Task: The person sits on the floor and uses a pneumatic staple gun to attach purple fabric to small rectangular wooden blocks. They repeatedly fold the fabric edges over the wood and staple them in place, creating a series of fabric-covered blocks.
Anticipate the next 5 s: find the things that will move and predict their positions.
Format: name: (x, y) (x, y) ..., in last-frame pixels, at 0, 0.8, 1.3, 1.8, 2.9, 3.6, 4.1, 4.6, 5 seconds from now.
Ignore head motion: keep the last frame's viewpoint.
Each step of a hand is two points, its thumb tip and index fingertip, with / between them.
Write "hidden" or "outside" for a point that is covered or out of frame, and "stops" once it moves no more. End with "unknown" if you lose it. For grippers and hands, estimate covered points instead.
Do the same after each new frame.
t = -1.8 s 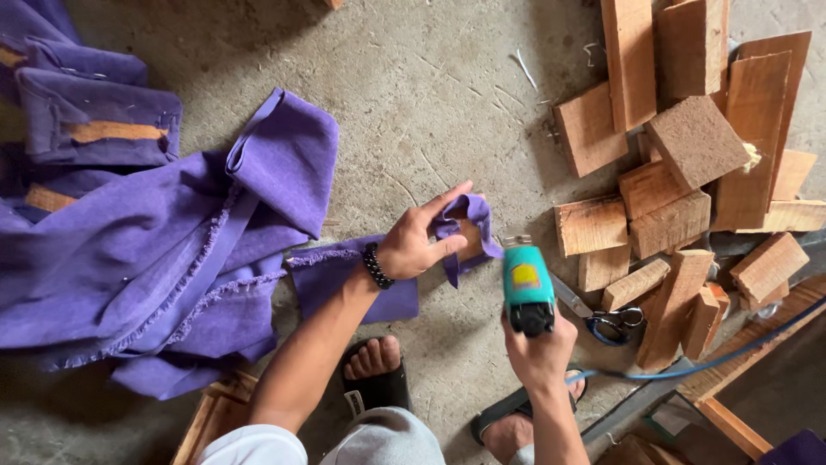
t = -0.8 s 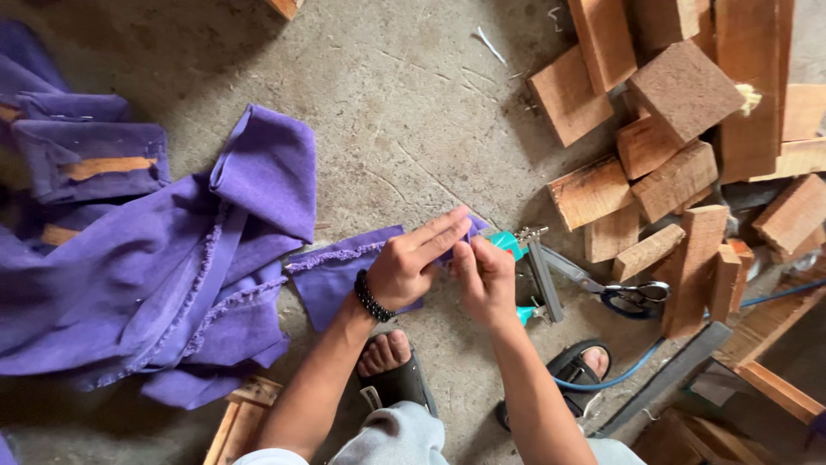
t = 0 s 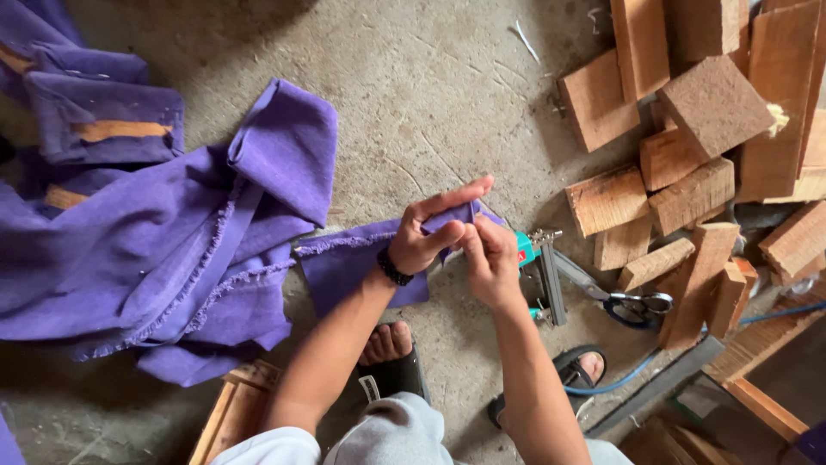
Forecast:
teal pneumatic staple gun: (529, 265) (514, 272) (523, 286) (489, 274) (497, 281) (476, 284) stops
wooden block wrapped in purple fabric: (458, 222) (456, 224) (450, 220) (453, 220) (458, 219) (413, 185) (467, 225) (467, 233) (461, 235)
left hand: (460, 231)/(481, 189) (455, 215)/(467, 185) (447, 210)/(460, 176) (463, 216)/(473, 179) (458, 236)/(465, 190) (414, 235)/(409, 183) (460, 270)/(442, 178) (450, 229)/(473, 205) (454, 232)/(471, 222)
right hand: (462, 229)/(462, 244) (497, 290)/(545, 263) (497, 300)/(513, 278) (479, 295)/(491, 291) (483, 306)/(487, 293) (500, 293)/(495, 273) (504, 235)/(481, 217) (491, 238)/(476, 217) (488, 240)/(477, 219)

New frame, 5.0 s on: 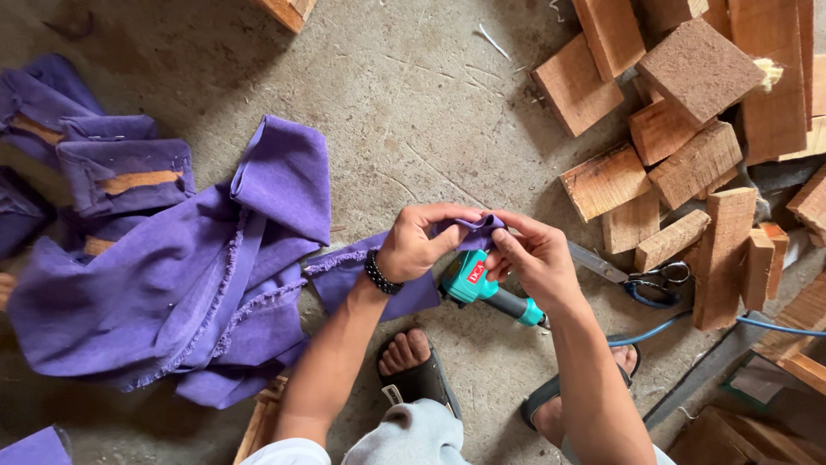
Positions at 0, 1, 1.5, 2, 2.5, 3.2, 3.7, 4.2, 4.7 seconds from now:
teal pneumatic staple gun: (485, 283) (485, 283) (485, 283) (485, 283) (485, 283) (495, 266) (523, 261) (499, 251) (509, 244)
wooden block wrapped in purple fabric: (471, 232) (478, 230) (483, 227) (458, 191) (470, 217) (444, 205) (436, 213) (436, 213) (429, 216)
left hand: (462, 231)/(477, 218) (467, 246)/(473, 232) (460, 250)/(471, 237) (466, 202)/(482, 159) (495, 226)/(497, 190) (446, 199)/(448, 170) (449, 207)/(456, 179) (453, 213)/(453, 176) (432, 228)/(404, 170)
right hand: (498, 232)/(485, 214) (518, 219)/(489, 211) (500, 231)/(488, 252) (472, 195)/(469, 212) (481, 223)/(473, 235) (510, 302)/(525, 252) (529, 299)/(522, 279) (503, 281)/(504, 266) (528, 280)/(522, 271)

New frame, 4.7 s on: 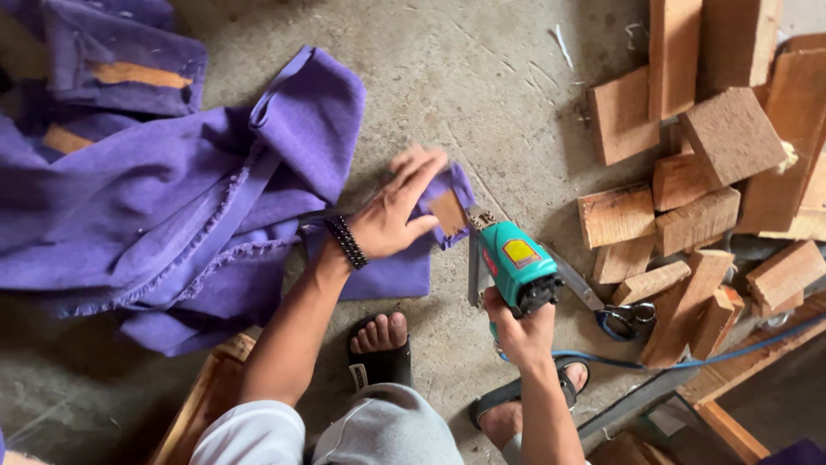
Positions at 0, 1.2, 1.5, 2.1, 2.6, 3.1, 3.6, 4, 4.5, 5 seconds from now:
teal pneumatic staple gun: (514, 265) (502, 231) (490, 227) (538, 349) (474, 304) stops
wooden block wrapped in purple fabric: (445, 208) (459, 205) (459, 205) (456, 198) (267, 52) (217, 4) stops
purple fabric piece with frayed edge: (372, 261) (372, 261) (372, 261) (372, 261) (372, 261) (360, 229) (369, 230) (388, 217) (487, 193) (476, 154)
small orange-brown wooden block: (680, 181) (680, 181) (680, 181) (680, 181) (680, 181) (680, 181) (680, 181) (680, 181) (680, 181) (634, 175)
rough brown square wooden block: (734, 136) (734, 136) (734, 136) (734, 136) (734, 136) (734, 136) (734, 136) (734, 136) (734, 136) (698, 125)
left hand: (435, 220)/(442, 152) (446, 199)/(413, 146) (446, 203)/(407, 145) (459, 224)/(437, 157) (245, 78)/(234, 71) (372, 210)/(373, 195) (369, 219)/(366, 210) (353, 249)/(362, 239) (441, 178)/(440, 157) (419, 171)/(412, 178)
right hand: (496, 303)/(493, 293) (496, 262)/(490, 237) (483, 256)/(485, 250) (554, 386)/(547, 332) (481, 331)/(466, 300) (460, 333)/(456, 297) (421, 254)/(430, 210) (432, 269)/(434, 260) (582, 204)/(591, 194) (599, 194)/(691, 169)

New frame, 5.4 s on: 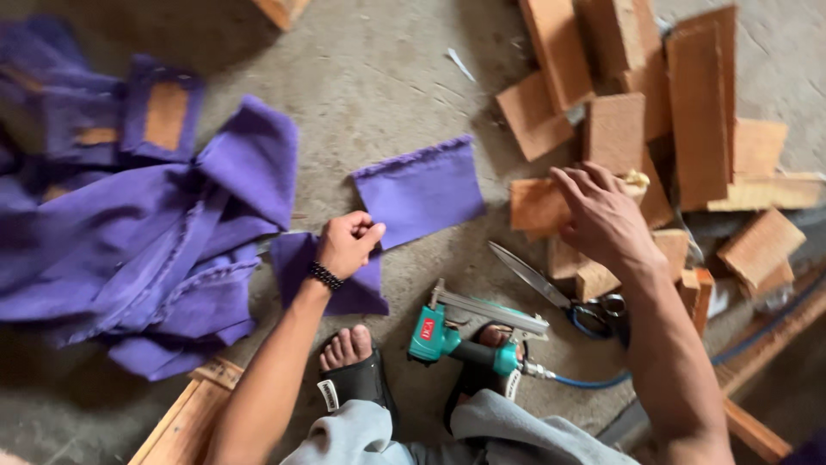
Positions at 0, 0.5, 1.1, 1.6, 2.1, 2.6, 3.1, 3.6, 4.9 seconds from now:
teal pneumatic staple gun: (458, 336) (458, 336) (458, 336) (458, 336) (458, 336) (451, 331) (471, 278) (462, 260) (435, 265)
small orange-brown wooden block: (545, 204) (428, 197) (429, 187) (429, 187) (429, 187) (429, 187) (431, 185) (435, 183) (439, 181)
left hand: (385, 225)/(379, 233) (382, 219)/(382, 230) (390, 235)/(389, 235) (397, 241)/(400, 235) (393, 229)/(391, 222) (401, 218)/(390, 222) (403, 214)/(389, 215) (402, 211)/(390, 210) (383, 212)/(381, 206)
right hand: (564, 231)/(552, 165) (439, 223)/(432, 166) (460, 330)/(466, 301) (453, 361)/(449, 315) (434, 305)/(432, 274) (452, 362)/(456, 316) (476, 294)/(474, 306) (468, 269)/(464, 286) (440, 277)/(440, 282)

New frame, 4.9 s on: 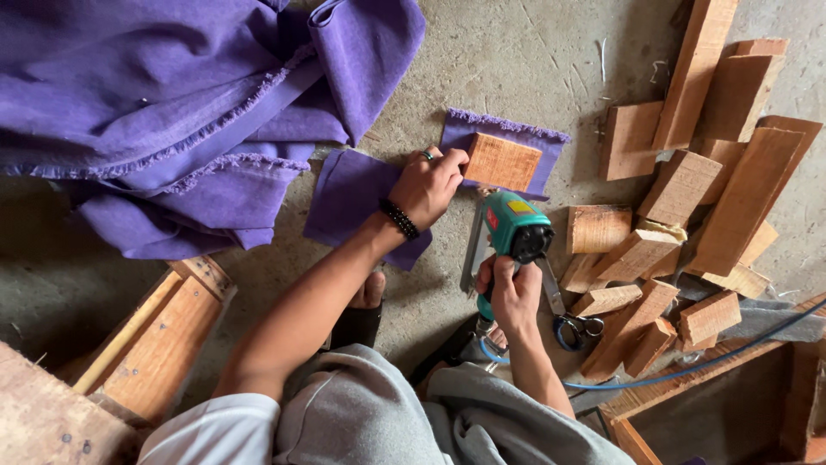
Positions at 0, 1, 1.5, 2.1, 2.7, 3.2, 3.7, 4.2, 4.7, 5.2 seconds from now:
teal pneumatic staple gun: (508, 240) (467, 271) (474, 254) (474, 254) (474, 254) (474, 254) (474, 254) (474, 254) (474, 254) (465, 261)
purple fabric piece with frayed edge: (503, 155) (488, 165) (502, 168) (499, 171) (488, 159) (492, 158) (478, 149) (489, 154) (489, 154) (484, 173)
small orange-brown wooden block: (501, 163) (472, 173) (471, 176) (468, 180) (469, 170) (475, 169) (463, 160) (467, 162) (474, 167) (470, 183)
left hand: (459, 170)/(463, 163) (496, 134)/(491, 126) (500, 161)/(522, 135) (483, 165)/(489, 155) (490, 149)/(499, 137) (490, 152)/(494, 145) (482, 188)/(485, 181) (484, 147)/(499, 127) (489, 162)/(499, 134) (491, 163)/(492, 157)
right hand: (505, 253)/(488, 258) (446, 299)/(462, 260) (512, 184)/(529, 129) (516, 177)/(526, 164) (512, 163)/(508, 144) (538, 160)/(566, 121) (511, 154)/(513, 141) (508, 159)/(512, 143) (500, 184)/(519, 156) (444, 312)/(468, 266)

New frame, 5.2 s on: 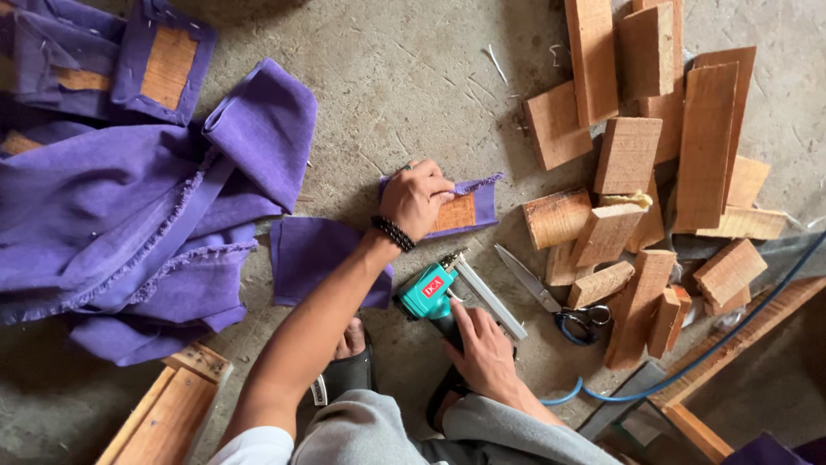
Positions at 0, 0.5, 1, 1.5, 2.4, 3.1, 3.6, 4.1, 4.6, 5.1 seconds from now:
teal pneumatic staple gun: (447, 297) (520, 269) (496, 233) (498, 247) (485, 246) (485, 236) (514, 257) (442, 295) (433, 292) (433, 292)
purple fabric piece with frayed edge: (445, 207) (443, 215) (439, 209) (441, 209) (444, 211) (444, 210) (446, 211) (438, 208) (431, 216) (435, 218)
small orange-brown wooden block: (447, 212) (449, 219) (445, 215) (442, 214) (447, 215) (447, 215) (449, 215) (436, 215) stops
left hand: (449, 195)/(448, 190) (442, 233)/(448, 194) (442, 230)/(450, 194) (419, 206)/(418, 190) (402, 208)/(411, 199) (406, 208)/(413, 199) (409, 212)/(410, 203) (442, 239)/(427, 177) (410, 232)/(414, 176) (420, 216)/(438, 203)
right hand: (444, 348)/(454, 299) (513, 301)/(512, 303) (495, 244)/(489, 268) (500, 268)/(490, 292) (489, 262)/(473, 261) (494, 245)/(473, 249) (505, 279)/(510, 296) (432, 329)/(454, 288) (464, 219)/(440, 214) (460, 230)/(453, 215)

